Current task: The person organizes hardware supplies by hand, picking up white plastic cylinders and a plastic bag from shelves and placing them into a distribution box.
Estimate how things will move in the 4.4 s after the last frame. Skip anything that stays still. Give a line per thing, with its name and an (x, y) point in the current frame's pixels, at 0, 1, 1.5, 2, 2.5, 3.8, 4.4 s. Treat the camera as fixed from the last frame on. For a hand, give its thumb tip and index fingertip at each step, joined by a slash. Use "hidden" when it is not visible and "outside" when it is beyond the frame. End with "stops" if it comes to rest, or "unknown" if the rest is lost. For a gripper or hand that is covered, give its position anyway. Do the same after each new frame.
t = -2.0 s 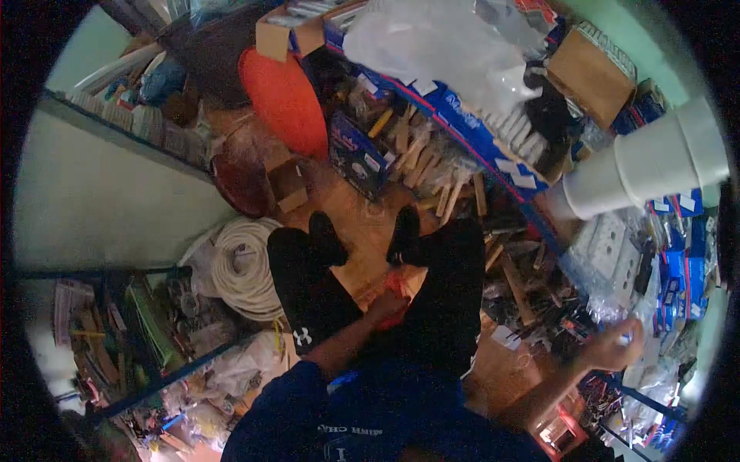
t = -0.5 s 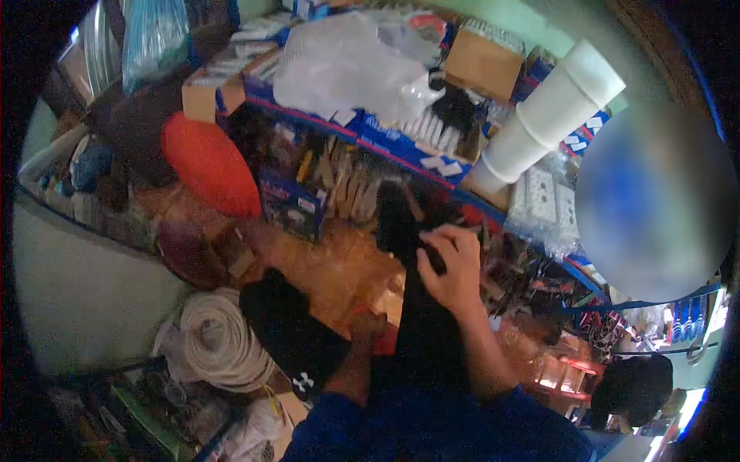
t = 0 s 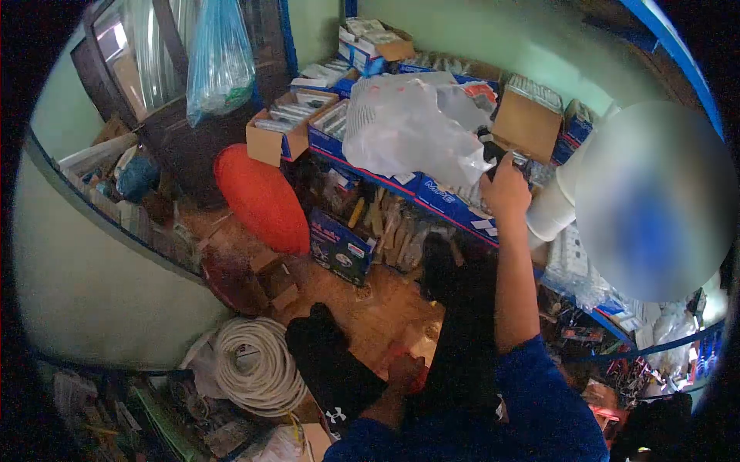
black wiping cloth: (495, 158) (467, 317) hidden hidden hidden (471, 337) (466, 341)
left hand: (419, 366)/(414, 363) (415, 364)/(408, 364) (425, 354)/(415, 355) (418, 356)/(413, 358) (309, 388)/(300, 382) outside (158, 440)/(163, 440)
right hand: (487, 174)/(510, 159) (460, 316)/(462, 313) (488, 309)/(492, 304) (511, 342)/(517, 334) (495, 343)/(503, 333) (462, 331)/(464, 323) (453, 338)/(456, 329)

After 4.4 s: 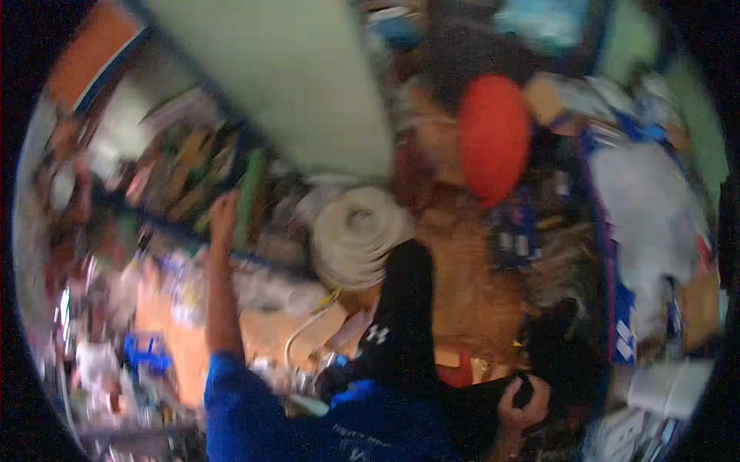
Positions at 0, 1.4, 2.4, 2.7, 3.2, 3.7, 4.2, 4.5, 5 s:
white square junction box: hidden hidden hidden hidden hidden (640, 239) (428, 276) (441, 289) (449, 312)
black wiping cloth: (523, 393) hidden hidden hidden (503, 395) (521, 369) (544, 328) (559, 297) (468, 278)
right hand: (519, 380)/(529, 377) (508, 385)/(528, 363) (495, 403)/(519, 384) (490, 402)/(514, 384) (492, 398)/(510, 382) (534, 435)/(550, 417) (523, 429)/(539, 409) (540, 300)/(555, 284) (459, 279)/(466, 262)

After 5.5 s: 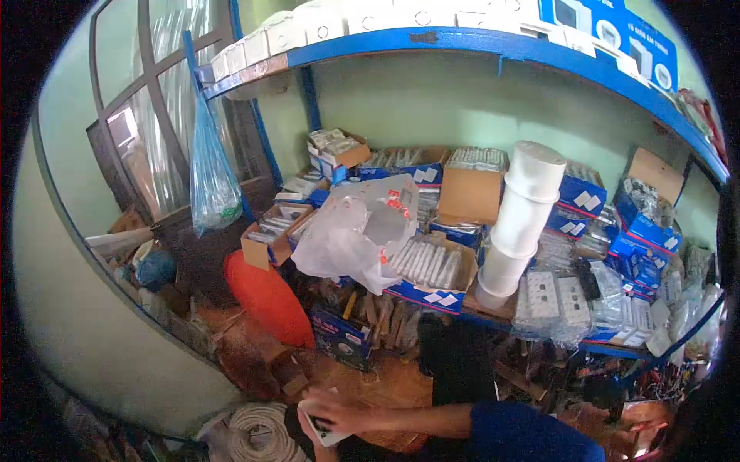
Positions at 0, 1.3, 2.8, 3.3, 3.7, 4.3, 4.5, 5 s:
white square junction box: (327, 425) (347, 419) (319, 408) (325, 412) (329, 407) (344, 419) stops
black wiping cloth: (320, 423) (337, 384) (328, 401) (327, 387) (332, 381) (368, 375) (338, 393) (329, 398)
left hand: (303, 408)/(310, 395) (321, 403)/(327, 389) (300, 410)/(311, 396) (303, 406)/(317, 396) (310, 401)/(321, 390) (306, 408)/(332, 384) (308, 415)/(334, 390) (329, 406)/(335, 405)
right hand: (319, 422)/(304, 405) (331, 407)/(324, 388) (335, 427)/(322, 409) (333, 412)/(327, 398) (337, 411)/(332, 395) (367, 364)/(360, 365) (348, 382)/(336, 388) (344, 404)/(341, 396)

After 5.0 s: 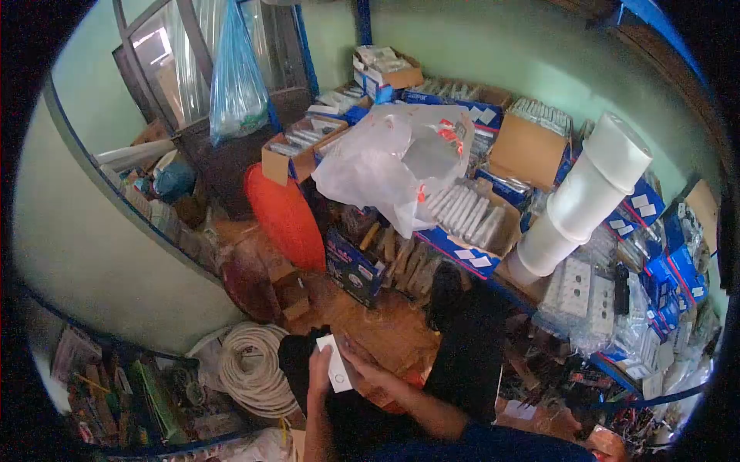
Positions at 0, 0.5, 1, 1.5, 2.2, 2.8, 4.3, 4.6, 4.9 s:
white square junction box: (334, 363) (340, 362) (345, 350) (357, 329) (344, 332) (340, 339) (341, 367) (352, 356) (354, 362)
black wiping cloth: (325, 342) (310, 350) (325, 332) (337, 310) (335, 345) (271, 344) (339, 331) (354, 327) (370, 322)
left hand: (324, 347)/(330, 346) (308, 353)/(298, 340) (314, 328)/(306, 328) (345, 323)/(336, 301) (330, 341)/(309, 319) (282, 335)/(276, 333) (328, 321)/(323, 326) (339, 323)/(340, 314) (329, 343)/(329, 355)
right hand: (340, 350)/(339, 339) (342, 364)/(335, 349) (355, 328)/(348, 327) (377, 312)/(362, 315) (366, 315)/(344, 319) (346, 341)/(353, 325) (329, 362)/(344, 326) (353, 341)/(360, 334) (364, 338)/(367, 334)

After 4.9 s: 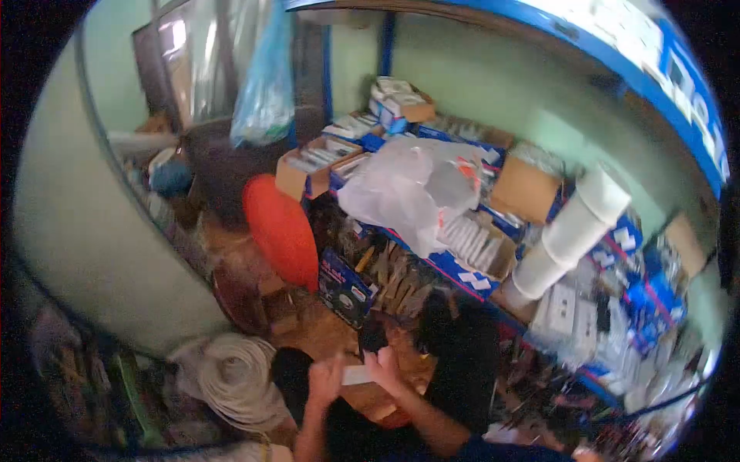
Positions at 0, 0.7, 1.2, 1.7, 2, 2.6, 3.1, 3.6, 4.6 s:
white square junction box: (356, 374) (344, 365) (353, 353) (371, 350) (346, 359) (332, 370) (341, 365) (360, 390) (358, 375)
black wiping cloth: (372, 337) (363, 357) (374, 342) (356, 365) (375, 341) (351, 361) (388, 336) (358, 360) (355, 367)
left hand: (333, 354)/(331, 367) (325, 348)/(325, 364) (334, 341)/(334, 359) (329, 344)/(332, 362) (320, 344)/(334, 359) (295, 353)/(323, 365) (295, 352)/(312, 358) (310, 353)/(327, 346) (361, 359)/(354, 352)
right hand: (365, 352)/(367, 349) (347, 364)/(354, 356) (363, 347)/(374, 332) (351, 363)/(350, 345) (364, 342)/(365, 323) (349, 358)/(350, 343) (396, 327)/(383, 323) (402, 329)/(359, 329) (348, 383)/(351, 362)

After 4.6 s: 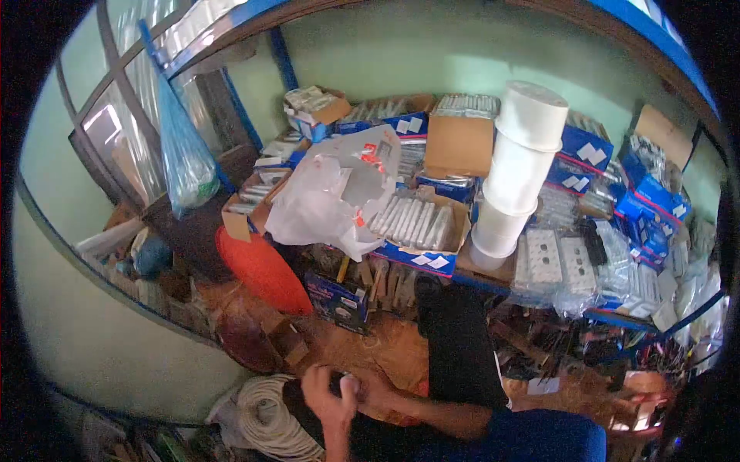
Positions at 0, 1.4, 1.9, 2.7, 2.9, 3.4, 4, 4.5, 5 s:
white square junction box: (349, 387) (354, 373) (348, 372) (323, 406) (330, 404) (327, 396) (337, 381) (327, 383) (308, 399)
black wiping cloth: (334, 383) (333, 381) (331, 371) (303, 385) (309, 389) (321, 376) (338, 356) (332, 357) (342, 359)
left hand: (336, 375)/(329, 370) (325, 367)/(326, 361) (326, 356)/(327, 355) (296, 392)/(302, 386) (306, 390)/(304, 374) (308, 387)/(311, 380) (321, 376)/(319, 387) (301, 367)/(315, 379) (263, 396)/(277, 392)
right hand: (341, 397)/(338, 377) (341, 382)/(342, 367) (342, 383)/(344, 368) (332, 407)/(316, 383) (335, 397)/(322, 385) (328, 384)/(323, 386) (334, 388)/(334, 358) (337, 374)/(328, 349) (348, 359)/(345, 349)

